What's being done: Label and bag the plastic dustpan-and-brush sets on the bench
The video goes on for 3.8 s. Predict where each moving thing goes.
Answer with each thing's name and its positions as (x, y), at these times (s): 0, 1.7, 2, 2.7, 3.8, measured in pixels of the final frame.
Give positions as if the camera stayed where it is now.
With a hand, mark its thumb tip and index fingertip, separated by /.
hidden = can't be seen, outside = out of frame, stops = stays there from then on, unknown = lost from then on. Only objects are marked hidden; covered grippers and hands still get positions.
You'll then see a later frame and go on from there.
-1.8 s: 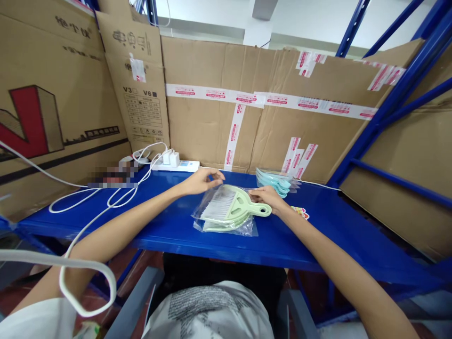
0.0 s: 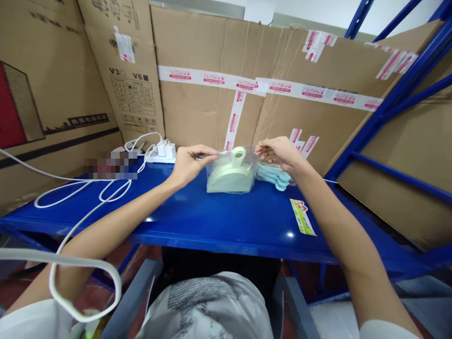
green dustpan-and-brush set: (232, 172) (235, 189) (236, 189) (237, 194) (237, 194)
green dustpan-and-brush set: (230, 182) (238, 204) stops
clear plastic bag: (231, 168) (278, 161) (253, 165) (223, 170) (228, 170)
left hand: (219, 156)/(218, 154) (231, 209)/(243, 183) (228, 210)/(242, 185) (214, 162)/(213, 153) (208, 147)/(210, 151)
right hand: (258, 144)/(257, 150) (297, 165)/(293, 161) unknown

